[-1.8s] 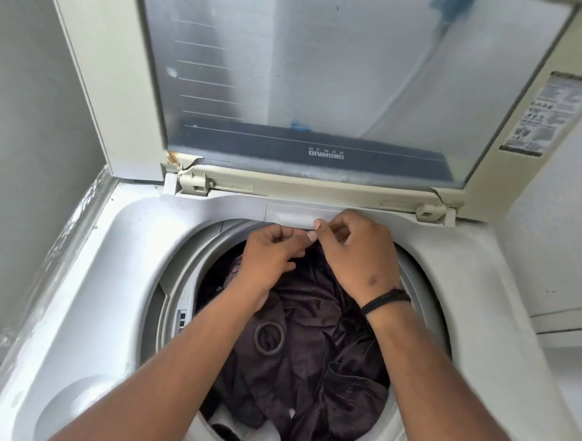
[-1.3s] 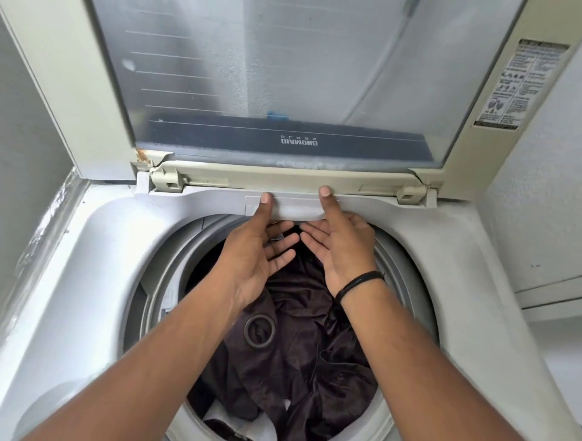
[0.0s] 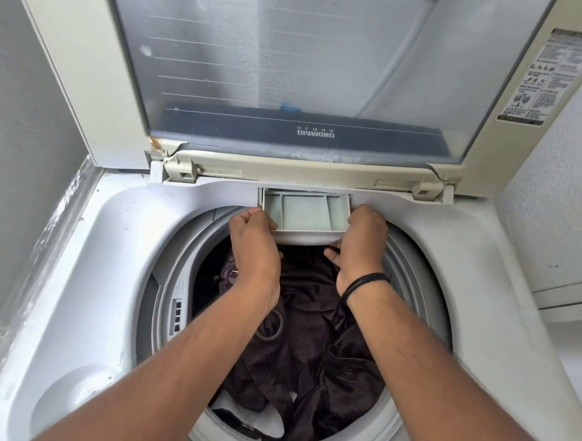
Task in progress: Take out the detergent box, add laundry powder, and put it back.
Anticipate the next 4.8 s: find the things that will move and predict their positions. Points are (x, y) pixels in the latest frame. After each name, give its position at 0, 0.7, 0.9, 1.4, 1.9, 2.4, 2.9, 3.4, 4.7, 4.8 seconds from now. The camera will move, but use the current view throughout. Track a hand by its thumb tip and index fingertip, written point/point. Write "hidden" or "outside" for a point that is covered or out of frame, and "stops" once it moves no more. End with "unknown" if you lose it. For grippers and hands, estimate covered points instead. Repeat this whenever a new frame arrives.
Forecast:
pink plastic spoon: hidden hidden hidden hidden hidden hidden hidden hidden (204, 424) outside
left hand: (267, 221)/(268, 222) (276, 247)/(248, 211) (261, 296)/(246, 272) (311, 348)/(287, 286) unknown
right hand: (354, 216)/(346, 215) (366, 232)/(372, 221) (482, 351)/(452, 352) outside unknown

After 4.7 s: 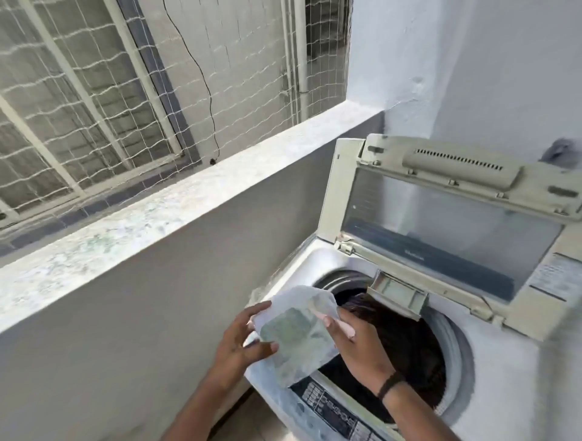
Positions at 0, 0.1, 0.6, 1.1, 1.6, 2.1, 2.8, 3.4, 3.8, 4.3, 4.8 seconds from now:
translucent plastic tub of laundry powder: (296, 334) (289, 333) (290, 342) (309, 332) (313, 325) (316, 333) (309, 321) (339, 306) (350, 289) (342, 306) (336, 306)
pink plastic spoon: (332, 321) (327, 322) (321, 335) (291, 345) (288, 345) (328, 343) (343, 329) (385, 310) (410, 290) (417, 308) (415, 313)
left hand: (278, 354)/(271, 311) (274, 352)/(264, 310) (276, 373)/(261, 329) (296, 367)/(279, 319) (304, 359)/(284, 313) (312, 361)/(289, 312) (298, 344)/(280, 311) (335, 308)/(310, 294) (350, 288)/(324, 279) (332, 307)/(313, 299) (325, 315)/(312, 308)
right hand: (324, 317)/(324, 308) (320, 317)/(319, 304) (321, 338)/(319, 329) (309, 362)/(295, 344) (310, 369)/(295, 352) (337, 355)/(333, 357) (364, 330)/(354, 338) (405, 314)/(397, 313) (435, 299)/(427, 295) (436, 316)/(428, 314) (423, 321)/(418, 309)

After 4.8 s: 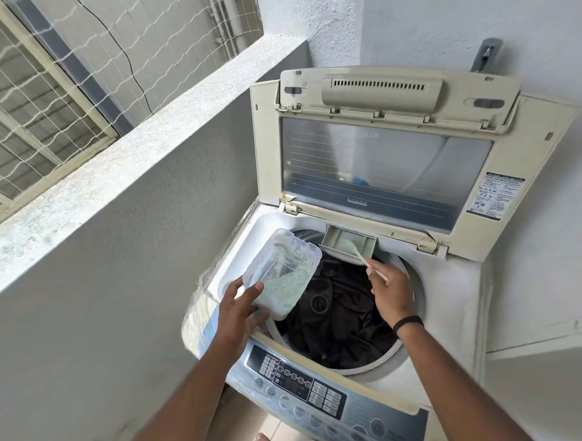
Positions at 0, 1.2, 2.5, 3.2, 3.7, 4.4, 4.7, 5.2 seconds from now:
translucent plastic tub of laundry powder: (283, 274) (281, 289) (275, 263) (289, 257) (283, 273) (280, 282) (271, 280) (261, 282)
pink plastic spoon: (365, 261) (295, 271) (314, 263) (368, 246) (361, 253) (311, 279) (265, 283) (267, 287)
left hand: (265, 288)/(258, 282) (273, 312)/(255, 274) (264, 273)/(247, 262) (276, 262)/(261, 260) (265, 283)/(254, 276) (265, 299)/(250, 277) (258, 308)/(237, 270) (249, 308)/(223, 270)
right hand: (371, 268)/(366, 257) (313, 297)/(302, 275) (332, 267)/(321, 263) (386, 250)/(377, 252) (372, 264)/(365, 254) (326, 285)/(315, 276) (288, 307)/(272, 287) (282, 295)/(274, 285)

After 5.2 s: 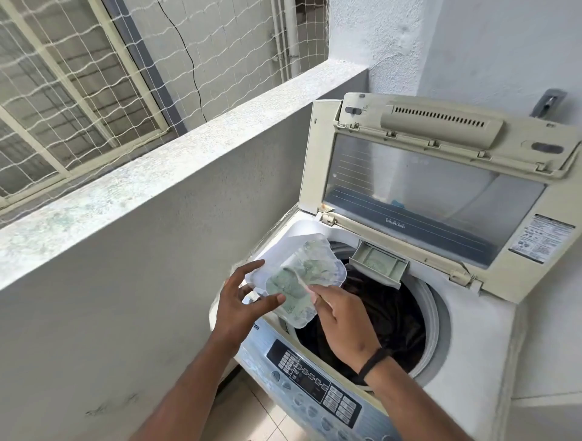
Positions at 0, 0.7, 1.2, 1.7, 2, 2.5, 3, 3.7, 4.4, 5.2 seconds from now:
translucent plastic tub of laundry powder: (299, 277) (303, 276) (305, 263) (314, 251) (320, 255) (322, 270) (320, 278) (312, 275) (226, 277) outside
pink plastic spoon: (303, 285) (313, 285) (337, 277) (371, 258) (391, 258) (397, 276) (396, 272) (390, 257) (268, 264) outside
left hand: (287, 298)/(266, 261) (293, 295)/(274, 259) (293, 274)/(277, 260) (302, 256)/(288, 249) (308, 256)/(293, 253) (305, 275)/(295, 272) (300, 288)/(292, 284) (294, 284)/(286, 279) (187, 283)/(196, 278) outside
right hand: (316, 295)/(309, 284) (332, 286)/(318, 283) (356, 284)/(346, 278) (387, 266)/(378, 256) (414, 270)/(403, 261) (407, 280)/(400, 275) (403, 285)/(399, 272) (408, 273)/(403, 263) (262, 261)/(263, 243) outside

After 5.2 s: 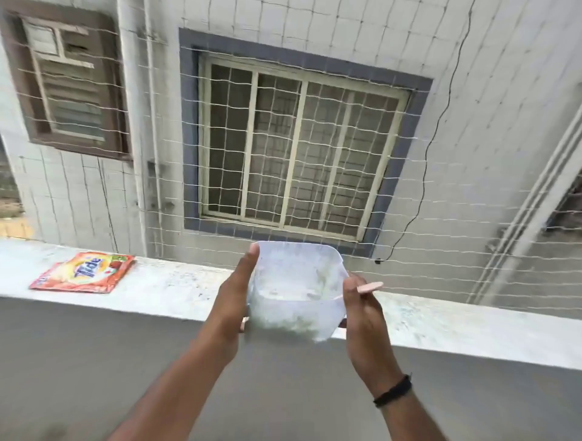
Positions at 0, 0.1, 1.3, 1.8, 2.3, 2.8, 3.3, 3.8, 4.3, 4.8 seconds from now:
translucent plastic tub of laundry powder: (295, 291) (260, 276) (191, 257) (191, 263) (194, 263) (194, 263) hidden hidden hidden hidden
pink plastic spoon: (364, 289) (324, 270) (236, 249) (244, 253) (236, 256) (236, 256) hidden hidden hidden hidden
left hand: (254, 251)/(273, 265) (223, 235)/(248, 254) (170, 224)/(180, 220) (166, 228)/(183, 225) (173, 212)/(169, 188) (329, 253)/(323, 210) outside outside outside outside
right hand: (346, 277)/(332, 263) (309, 264)/(300, 252) (250, 232)/(235, 247) (225, 235)/(238, 233) (263, 212)/(264, 214) (436, 277)/(416, 275) outside outside outside outside

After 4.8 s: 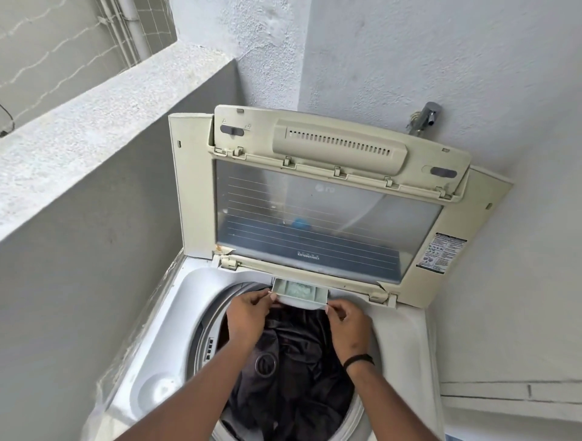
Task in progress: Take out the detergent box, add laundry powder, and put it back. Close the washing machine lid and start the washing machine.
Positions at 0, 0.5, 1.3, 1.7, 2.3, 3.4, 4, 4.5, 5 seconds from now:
washing machine lid with window: (326, 205) (326, 205) (326, 205) (320, 210) (319, 222) (287, 357) (285, 349) (284, 344) (284, 344)
left hand: (274, 294)/(274, 293) (277, 282)/(276, 288) (232, 245)/(233, 261) (246, 166)/(212, 112) (242, 193)/(212, 126) outside outside outside outside/(234, 433)
right hand: (328, 310)/(326, 307) (329, 295)/(330, 299) (369, 287)/(367, 288) (436, 200)/(487, 168) (416, 232)/(456, 175) outside outside outside outside

